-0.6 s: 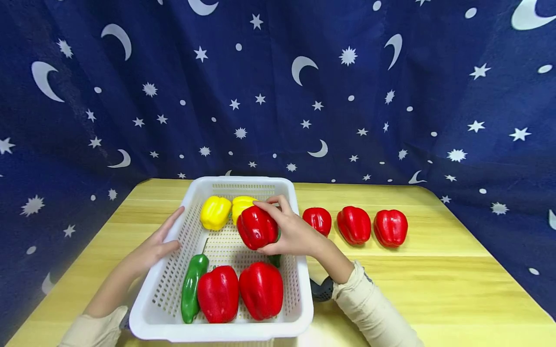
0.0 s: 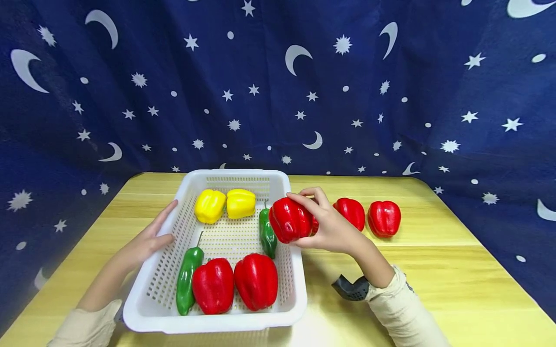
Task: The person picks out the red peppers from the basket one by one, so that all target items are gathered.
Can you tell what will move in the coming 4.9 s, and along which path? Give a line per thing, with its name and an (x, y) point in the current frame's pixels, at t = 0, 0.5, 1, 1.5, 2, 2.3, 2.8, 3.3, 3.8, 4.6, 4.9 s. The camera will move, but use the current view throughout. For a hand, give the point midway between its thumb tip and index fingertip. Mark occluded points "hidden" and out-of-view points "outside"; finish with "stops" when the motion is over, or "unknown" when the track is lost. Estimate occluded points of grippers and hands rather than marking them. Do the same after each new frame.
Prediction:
small red bell pepper: (291, 220) (311, 224) (318, 231) (314, 243) (313, 247) stops
right hand: (296, 221) (316, 227) (322, 233) (316, 246) (317, 251) (318, 252) (319, 254) (323, 253) (316, 242) (287, 242) (267, 265)

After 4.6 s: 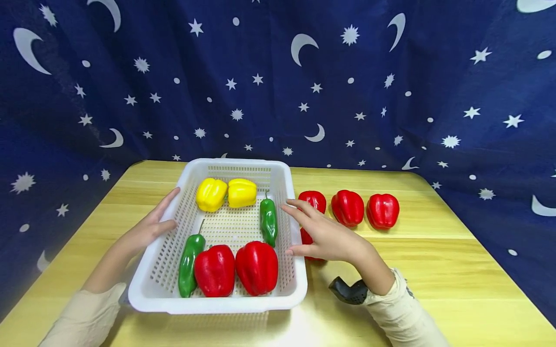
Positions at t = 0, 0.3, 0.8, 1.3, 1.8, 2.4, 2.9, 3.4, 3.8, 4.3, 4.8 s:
large red bell pepper: (257, 267) (257, 267) (255, 270) (254, 268) (254, 255) (273, 233) (307, 223) (341, 219) (352, 219) (358, 228) (356, 236)
right hand: (288, 232) (267, 254) (255, 273) (253, 272) (257, 256) (279, 234) (315, 224) (350, 221) (359, 222) (364, 229) (361, 237)

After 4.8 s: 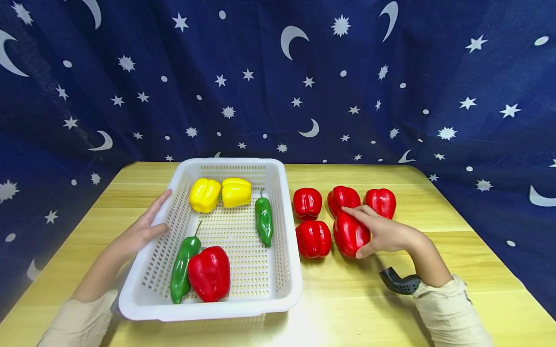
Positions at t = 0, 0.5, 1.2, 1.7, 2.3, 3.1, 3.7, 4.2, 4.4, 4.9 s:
right hand: (358, 234) (356, 238) (356, 238) (355, 235) (354, 231) (313, 199) (271, 196) (238, 204) (227, 208) (205, 242)

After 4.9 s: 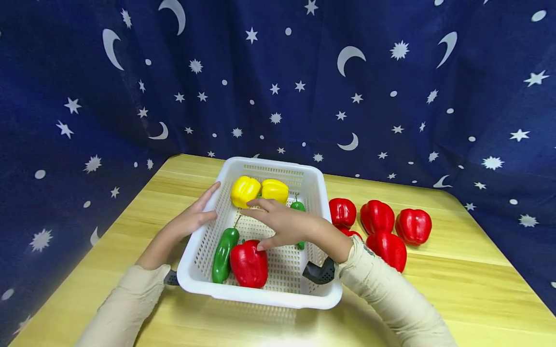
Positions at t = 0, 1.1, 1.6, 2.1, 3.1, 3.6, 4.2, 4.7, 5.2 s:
large red bell pepper: (248, 264) (249, 267) (248, 265) (259, 253) (291, 239) (315, 232) (341, 229) (392, 231) (435, 242)
right hand: (253, 235) (252, 270) (252, 270) (263, 258) (297, 243) (320, 235) (349, 232) (402, 237) (445, 249)

